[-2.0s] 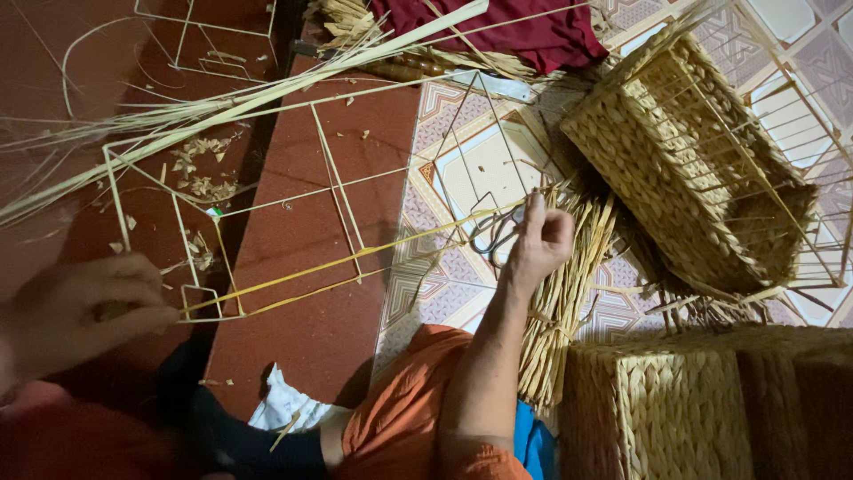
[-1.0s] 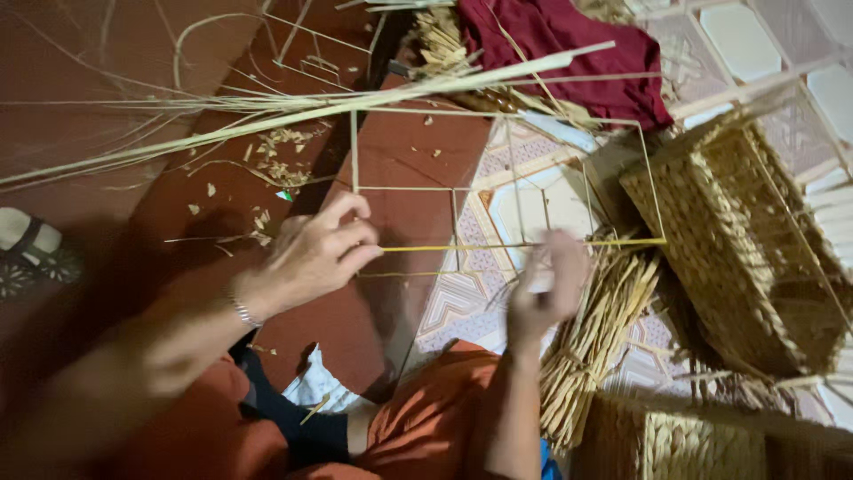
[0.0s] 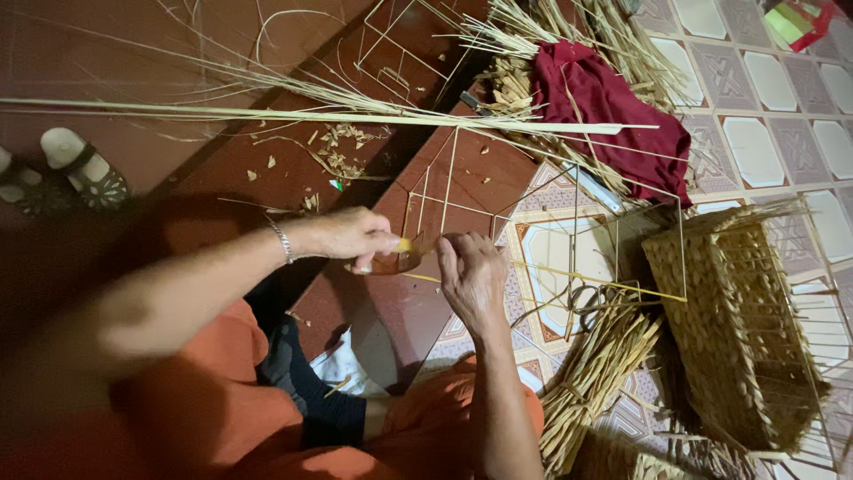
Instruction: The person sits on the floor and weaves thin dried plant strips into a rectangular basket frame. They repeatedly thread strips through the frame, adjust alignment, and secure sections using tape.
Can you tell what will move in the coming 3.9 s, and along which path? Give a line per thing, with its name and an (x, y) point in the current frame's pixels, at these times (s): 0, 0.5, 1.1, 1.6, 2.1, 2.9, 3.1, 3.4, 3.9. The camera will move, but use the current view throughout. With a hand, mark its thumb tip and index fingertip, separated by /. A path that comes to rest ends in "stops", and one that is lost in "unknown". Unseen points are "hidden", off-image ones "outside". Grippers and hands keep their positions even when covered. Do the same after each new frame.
rectangular wire basket frame: (540, 227) (564, 203) (549, 192) (540, 202) (527, 203) (539, 212) (539, 210) (546, 214) (537, 210)
roll of yellow tape: (386, 256) (428, 181) (627, 236) (508, 219) (391, 164) (377, 170) (372, 157) (386, 148) (411, 132)
left hand: (395, 242)/(378, 256) (413, 156)/(405, 187) (630, 219)/(646, 216) (532, 189)/(520, 202) (450, 174)/(421, 159) (439, 173)/(380, 144) (436, 166)/(390, 152) (441, 159)/(457, 164) (455, 159)/(445, 162)
right hand: (440, 242)/(444, 244) (509, 157)/(512, 158) (709, 245)/(696, 255) (659, 267)/(650, 276) (661, 266)/(655, 279) (659, 272)/(654, 280) (662, 268)/(657, 277) (677, 281)/(699, 274) (618, 244)/(638, 246)

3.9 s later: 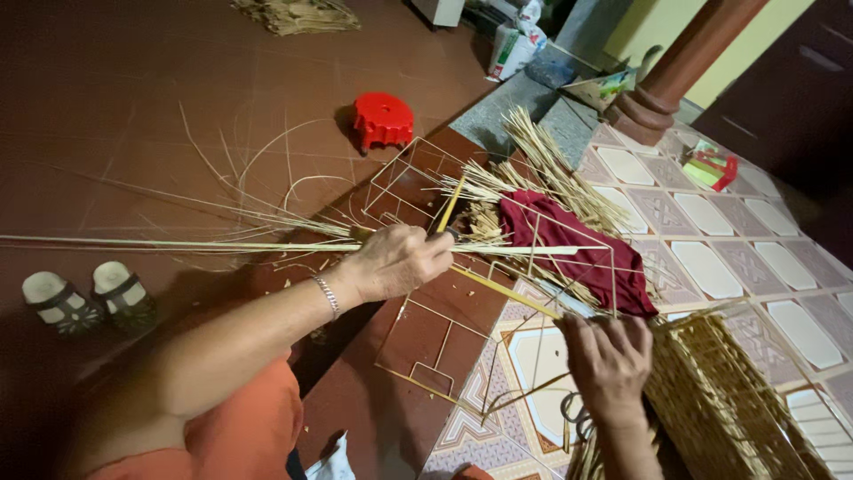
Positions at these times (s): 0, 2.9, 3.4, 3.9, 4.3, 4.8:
rectangular wire basket frame: (496, 293) (457, 290) (474, 288) (506, 298) (526, 290) (526, 294)
roll of yellow tape: (400, 240) (472, 303) (476, 304) hidden hidden hidden
left hand: (432, 258)/(424, 259) (498, 293)/(490, 292) (506, 292)/(494, 290) (501, 296)/(490, 291) (490, 291)/(483, 290) (486, 291)/(488, 286)

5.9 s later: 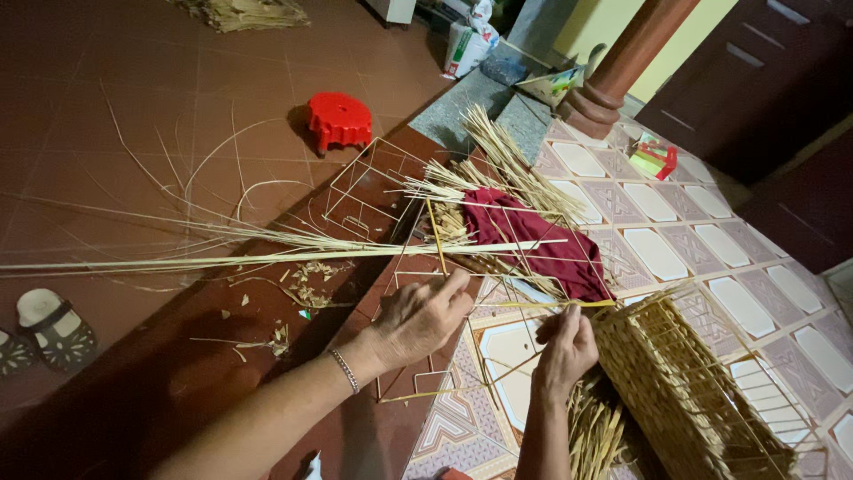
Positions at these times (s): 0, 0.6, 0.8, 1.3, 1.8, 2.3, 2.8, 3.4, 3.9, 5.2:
rectangular wire basket frame: (486, 293) (500, 289) (491, 297) (444, 274) (450, 270) (483, 280) (491, 287) (484, 286) (483, 283) (504, 292)
roll of yellow tape: hidden (443, 321) (447, 314) (363, 320) (372, 327) (394, 324) (397, 332) (395, 331) (401, 333) (434, 344)
black scissors: (559, 399) (559, 399) (559, 399) (559, 399) (557, 393) (527, 400) (532, 414) (442, 384) (443, 376) (508, 446)
left hand: (456, 301)/(450, 307) (467, 310)/(458, 309) (461, 304)/(458, 293) (360, 296)/(352, 292) (372, 314)/(373, 304) (406, 317)/(409, 311) (423, 318)/(422, 318) (427, 311)/(424, 314) (427, 315)/(425, 316) (472, 338)/(465, 336)
right hand: (575, 307)/(559, 320) (525, 329)/(541, 316) (506, 388)/(515, 381) (523, 452)/(526, 447) (549, 407)/(552, 409) (510, 409)/(533, 415) (542, 418)/(519, 400) (480, 420)/(438, 354) (449, 375)/(436, 339) (497, 442)/(515, 434)

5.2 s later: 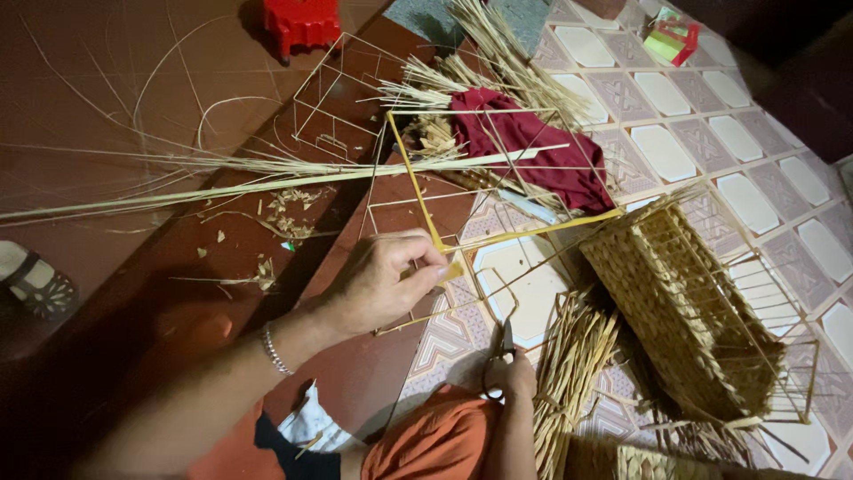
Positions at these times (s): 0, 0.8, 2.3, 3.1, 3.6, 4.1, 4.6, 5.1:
rectangular wire basket frame: (486, 213) (483, 210) (457, 197) (448, 228) (458, 231) (458, 231) (461, 221) (462, 226)
roll of yellow tape: (407, 280) hidden (260, 286) (335, 349) (377, 365) (425, 364) (439, 348) (404, 335)
left hand: (449, 271)/(442, 269) (442, 291)/(436, 290) (307, 270)/(306, 273) (377, 334)/(373, 335) (409, 362)/(409, 357) (426, 384)/(454, 346) (451, 357)/(472, 327) (425, 338)/(437, 318)
right hand: (492, 356)/(510, 347) (464, 355)/(481, 343) (510, 299)/(493, 311) (520, 329)/(525, 316) (426, 365)/(431, 364) (493, 365)/(496, 372) (500, 350)/(503, 354) (497, 346)/(513, 347)

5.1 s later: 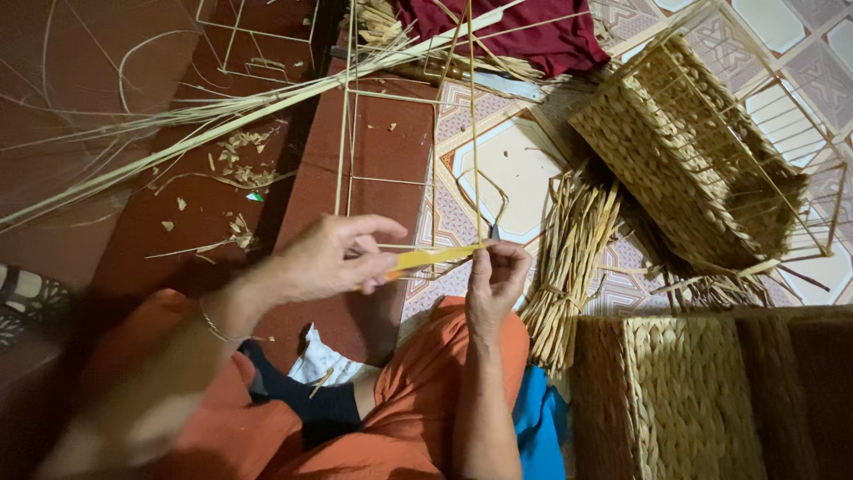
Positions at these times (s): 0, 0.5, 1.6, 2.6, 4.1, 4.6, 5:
rectangular wire basket frame: (411, 127) (405, 134) (398, 136) (389, 127) (396, 133) (393, 98) (380, 127)
roll of yellow tape: (367, 267) (277, 249) hidden (285, 255) (346, 247) (362, 238) (374, 230)
left hand: (389, 264)/(402, 239) (324, 250)/(304, 242) (324, 248)/(338, 251) (361, 259)/(346, 252) (402, 243)/(403, 242) (404, 225)/(404, 215) (415, 238)/(415, 218)
right hand: (480, 252)/(497, 249) (488, 252)/(503, 255) (476, 255)/(467, 243) (465, 243)/(467, 239) unknown

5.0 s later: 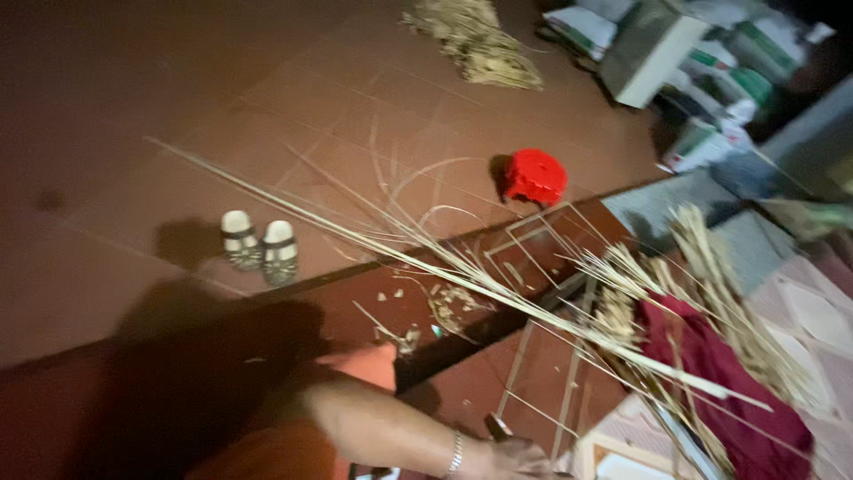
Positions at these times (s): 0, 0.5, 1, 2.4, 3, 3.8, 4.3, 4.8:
rectangular wire basket frame: (586, 387) (599, 399) (612, 416) (597, 408) (598, 408) (611, 427) (603, 438) (598, 433)
roll of yellow tape: (513, 447) (511, 468) outside outside outside (586, 455) (543, 369) (511, 340)
left hand: outside/(554, 474) outside outside outside outside outside/(581, 453) (555, 356)/(541, 361) (523, 326)/(518, 333)

